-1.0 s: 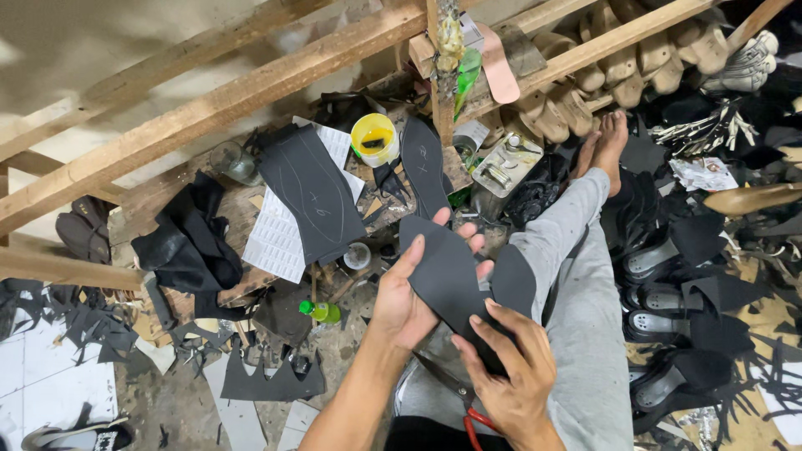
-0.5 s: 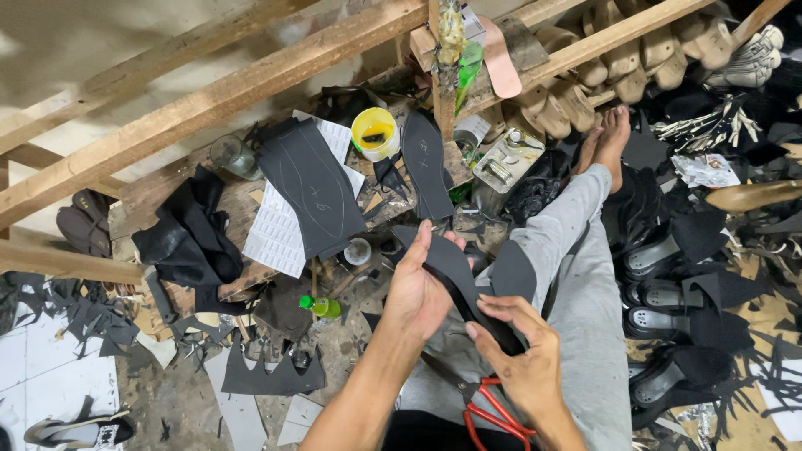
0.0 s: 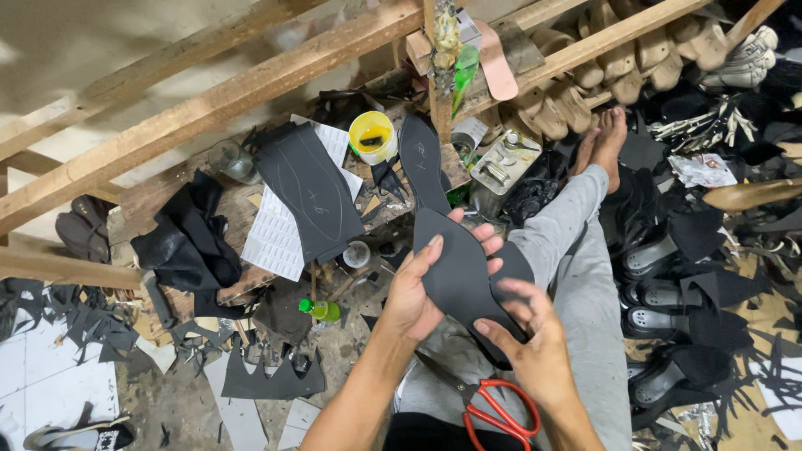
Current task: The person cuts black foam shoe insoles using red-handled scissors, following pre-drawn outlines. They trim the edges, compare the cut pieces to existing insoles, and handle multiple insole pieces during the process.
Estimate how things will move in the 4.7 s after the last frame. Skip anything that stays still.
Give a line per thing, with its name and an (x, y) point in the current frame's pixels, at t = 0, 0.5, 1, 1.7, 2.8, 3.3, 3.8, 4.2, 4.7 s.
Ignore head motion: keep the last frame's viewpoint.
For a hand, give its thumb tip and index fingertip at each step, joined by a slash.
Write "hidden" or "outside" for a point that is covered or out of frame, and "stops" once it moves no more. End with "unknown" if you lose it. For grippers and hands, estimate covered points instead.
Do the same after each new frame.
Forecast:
stacked black foam insoles: (465, 283) (463, 293) (466, 291) (459, 285) (463, 272) (464, 270) (471, 278) (484, 296) (479, 297)
left hand: (439, 241)/(460, 216) (434, 241)/(443, 244) (425, 234)/(433, 234) (424, 233)/(436, 219) (465, 247)/(477, 236) (467, 243)/(483, 229) (474, 261)/(483, 228) (483, 273)/(496, 235) (474, 269)/(490, 233)
right hand: (480, 323)/(498, 292) (481, 331)/(488, 310) (492, 323)/(499, 295) (492, 320)/(494, 297) (485, 318)/(480, 299) (520, 304)/(479, 302) (483, 326)/(475, 310) (488, 335)/(485, 309) (489, 336)/(484, 314)

